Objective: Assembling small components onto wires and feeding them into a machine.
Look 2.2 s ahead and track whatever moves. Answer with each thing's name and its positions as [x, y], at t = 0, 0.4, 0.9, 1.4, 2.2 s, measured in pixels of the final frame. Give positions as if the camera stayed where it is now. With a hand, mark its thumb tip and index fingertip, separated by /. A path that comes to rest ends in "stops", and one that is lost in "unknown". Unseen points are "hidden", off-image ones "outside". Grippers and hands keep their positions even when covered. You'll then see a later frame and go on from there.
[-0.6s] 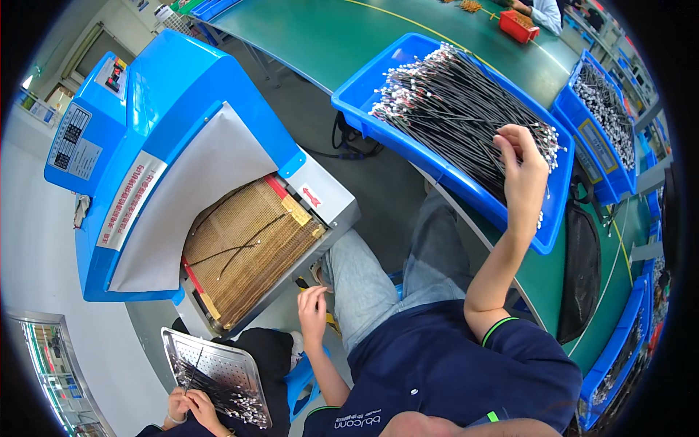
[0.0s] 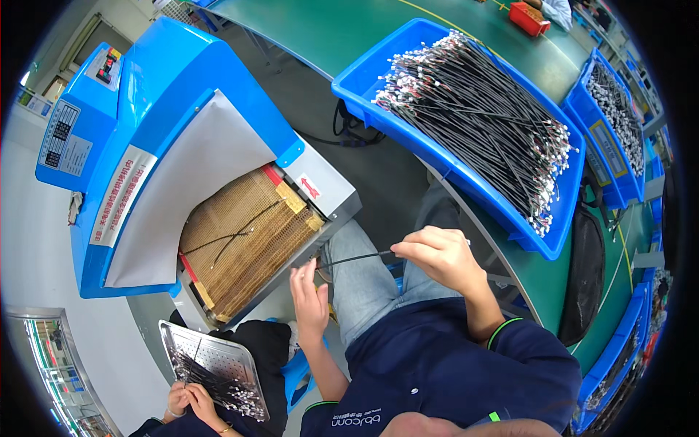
thin black cable with white connector: [382, 253] [349, 258] [338, 248] [341, 254] [351, 244]
left hand: [318, 281]/[307, 262] [345, 264]/[342, 257] [339, 256]/[336, 251] [338, 256]/[334, 251] [314, 273]/[312, 270]
right hand: [407, 255]/[401, 247] [358, 258]/[355, 254] [344, 246]/[341, 242] [345, 252]/[345, 248] [380, 232]/[377, 227]

